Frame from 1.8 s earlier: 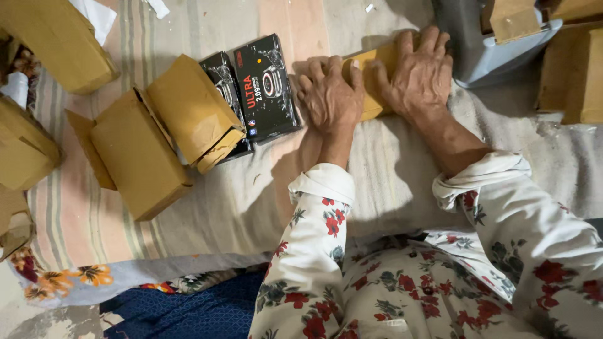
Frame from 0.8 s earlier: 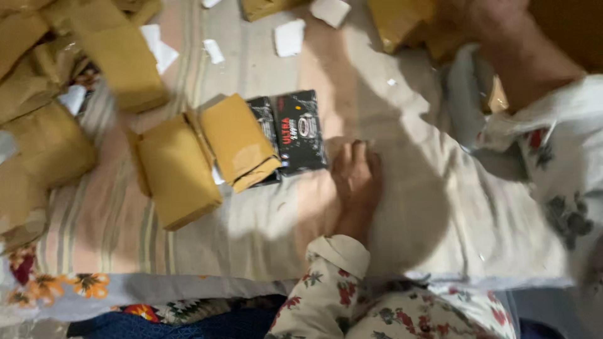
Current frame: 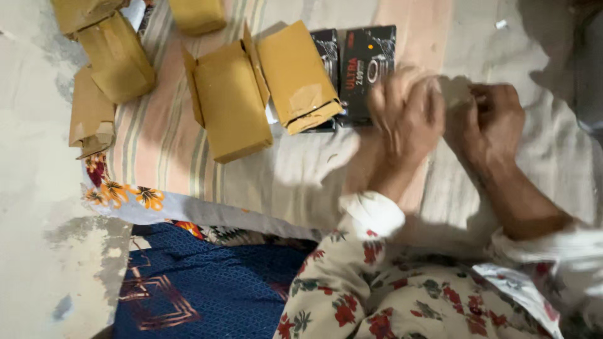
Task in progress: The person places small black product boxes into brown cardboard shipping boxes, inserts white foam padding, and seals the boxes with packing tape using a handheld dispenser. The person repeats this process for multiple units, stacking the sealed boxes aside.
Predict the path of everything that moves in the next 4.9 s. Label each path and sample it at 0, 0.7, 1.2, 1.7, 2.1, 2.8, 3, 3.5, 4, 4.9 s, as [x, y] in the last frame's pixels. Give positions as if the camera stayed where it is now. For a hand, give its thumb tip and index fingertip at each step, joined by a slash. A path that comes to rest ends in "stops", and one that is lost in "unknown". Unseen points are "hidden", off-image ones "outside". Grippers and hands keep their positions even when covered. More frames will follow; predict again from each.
brown cardboard shipping box: [297, 77] [297, 77] [296, 68] [484, 71] [510, 101] [505, 94] [494, 98] [438, 91] [515, 120] [503, 105]
black ULTRA product box: [367, 73] [487, 102] [529, 95] [570, 130] [570, 130] [570, 130] [570, 130] outside hidden outside
rectangular white foam pad: [271, 113] [271, 113] [271, 113] [406, 41] [413, 43] stops
left hand: [435, 89]/[424, 75] [516, 76]/[476, 61] [349, 86]/[303, 50] [439, 63]/[444, 44] [536, 112]/[480, 59] [482, 93]/[511, 51] [463, 92]/[487, 55] [402, 97]/[422, 53] [454, 88]/[475, 85] [478, 76]/[485, 56]
right hand: [465, 109]/[468, 103] [551, 104]/[564, 87] [460, 136]/[485, 110] [453, 140]/[488, 112] [534, 118]/[554, 105] [589, 29]/[554, 45] [516, 73]/[556, 61] [595, 93]/outside outside [530, 114]/[588, 53]

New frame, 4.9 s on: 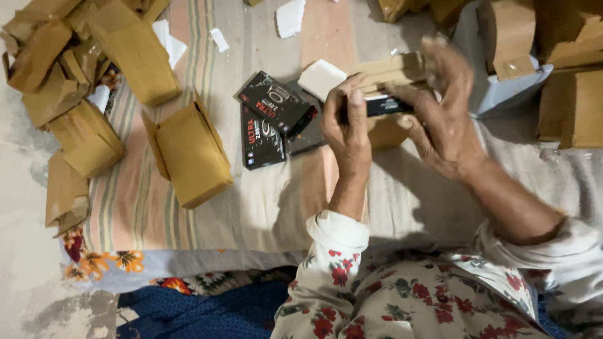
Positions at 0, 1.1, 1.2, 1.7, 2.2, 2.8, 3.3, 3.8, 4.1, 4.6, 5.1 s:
brown cardboard shipping box: [386, 108] [381, 112] [382, 115] [381, 114] [382, 114] [414, 70] [384, 114] [361, 102] [367, 106] [374, 102] [374, 102]
strip of brown packing tape: hidden hidden hidden hidden hidden hidden hidden hidden hidden [517, 57] [529, 82]
left hand: [354, 90]/[359, 76] [350, 89]/[359, 85] [352, 84]/[361, 83] [370, 97]/[375, 84] [378, 106]/[372, 91] [450, 70]/[433, 11] [431, 107]/[431, 88] [409, 116]/[415, 78] [426, 120]/[424, 84] [521, 4]/[497, 22] [520, 45]/[501, 59]
right hand: [399, 110]/[410, 62] [408, 85]/[395, 73] [408, 80]/[396, 70] [405, 92]/[396, 81] [399, 99]/[391, 81] [458, 145]/[473, 90] [577, 43]/[585, 26] [529, 64]/[543, 58] [528, 62]/[543, 48] [529, 54]/[546, 47] [549, 91]/[567, 82]

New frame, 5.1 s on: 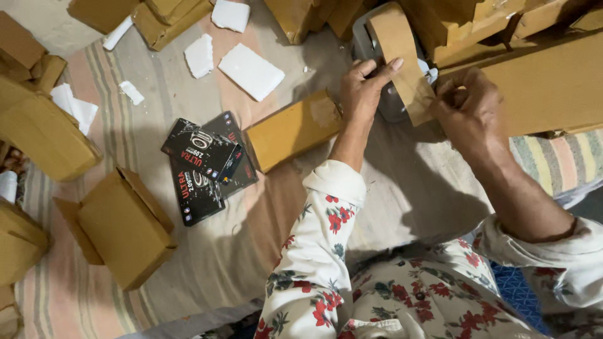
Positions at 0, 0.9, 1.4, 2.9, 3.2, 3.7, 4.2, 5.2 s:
brown cardboard shipping box: [293, 131] [293, 131] [293, 131] [293, 131] [293, 131] [293, 131] [293, 131] [303, 119]
strip of brown packing tape: [415, 94] [401, 90] [399, 96] [399, 93] [407, 97] [412, 105] [412, 98] [420, 165]
long brown cardboard box: [537, 87] [537, 87] [595, 28] outside outside outside outside hidden
long brown cardboard box: hidden hidden [507, 87] [591, 58] [591, 68] [591, 68] [591, 68] hidden
left hand: [398, 62]/[388, 75] [408, 93]/[409, 94] [403, 93]/[403, 99] [402, 92]/[403, 97] [408, 104]/[411, 103] [421, 135]/[425, 138] [401, 38]/[393, 41] [313, 130]/[285, 107]
right hand: [431, 102]/[443, 92] [462, 138]/[488, 94] outside [545, 104]/[588, 42] [452, 87]/[449, 94] [408, 100]/[416, 104] [412, 100]/[418, 108] [419, 162]/[425, 172]

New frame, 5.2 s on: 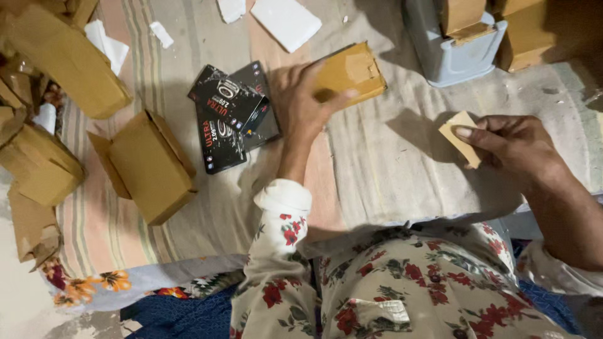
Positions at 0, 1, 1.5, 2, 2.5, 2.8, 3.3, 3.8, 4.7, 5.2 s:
brown cardboard shipping box: [339, 80] [313, 102] [312, 102] [330, 92] [344, 102] [336, 115] [345, 122] [332, 146] [343, 170] [335, 170]
strip of brown packing tape: [464, 137] [372, 93] [364, 95] [371, 84] [337, 44] [324, 69] [343, 93] [327, 127] [346, 167] hidden
left hand: [350, 92]/[321, 64] [370, 117]/[303, 81] [373, 116]/[309, 80] [338, 127]/[324, 61] [339, 89]/[268, 47] [329, 84]/[295, 67] [337, 118]/[308, 112] [336, 148]/[305, 130] [302, 168]/[307, 165] [349, 174]/[303, 168]
right hand: [464, 133]/[469, 146] [366, 93]/[381, 87] [366, 98]/[407, 82] [402, 144]/[415, 113] [364, 88]/[370, 23] [341, 100]/[336, 34] [337, 101]/[356, 83] [328, 117]/[339, 111] [383, 134]/[367, 106] [374, 136]/[352, 145]

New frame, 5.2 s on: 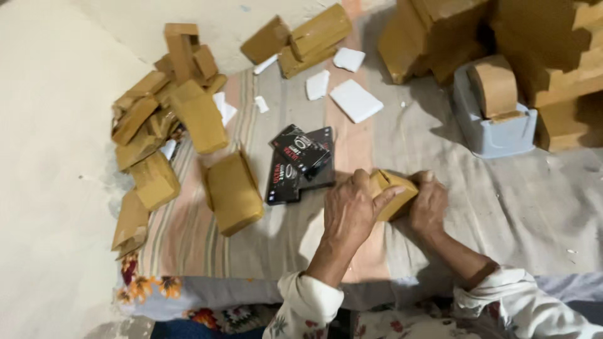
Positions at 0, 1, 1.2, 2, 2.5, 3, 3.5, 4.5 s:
brown cardboard shipping box: [390, 194] [406, 163] [402, 162] [387, 166] [397, 156] [391, 157] [392, 150] [397, 151]
left hand: [403, 190]/[367, 183] [375, 148]/[367, 147] [382, 148]/[364, 147] [369, 173]/[345, 160] [356, 159]/[342, 148] [376, 153]/[357, 142] [371, 134]/[363, 136] [375, 137]/[360, 137]
right hand: [425, 170]/[406, 179] [390, 155]/[395, 136] [415, 148]/[430, 130] [408, 171]/[432, 147] [359, 163]/[364, 140] [402, 152]/[414, 128] [400, 132]/[411, 125] [396, 139]/[416, 128]

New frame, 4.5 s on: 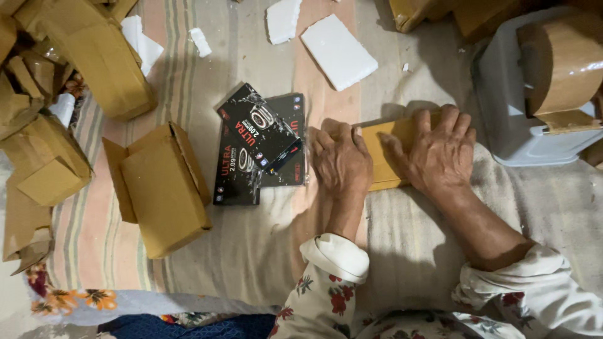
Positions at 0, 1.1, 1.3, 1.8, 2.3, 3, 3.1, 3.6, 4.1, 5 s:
brown cardboard shipping box: [396, 153] [387, 152] [384, 158] [382, 163] [383, 165] [393, 157] [390, 156] [386, 178] [408, 201] hidden
left hand: [366, 130]/[346, 125] [375, 189]/[355, 122] [366, 200]/[338, 129] [364, 201]/[333, 138] [358, 169]/[325, 134] [364, 140]/[357, 131] [361, 138]/[353, 130] [366, 180]/[314, 152] [350, 194]/[331, 175] [360, 175]/[356, 172]
right hand: [395, 136]/[425, 122] [405, 189]/[396, 123] [407, 203]/[389, 125] [414, 204]/[398, 121] [398, 169]/[426, 123] [371, 159]/[374, 127] [371, 156]/[375, 126] [417, 179]/[429, 136] [453, 214]/[471, 181] [457, 21]/[439, 33]

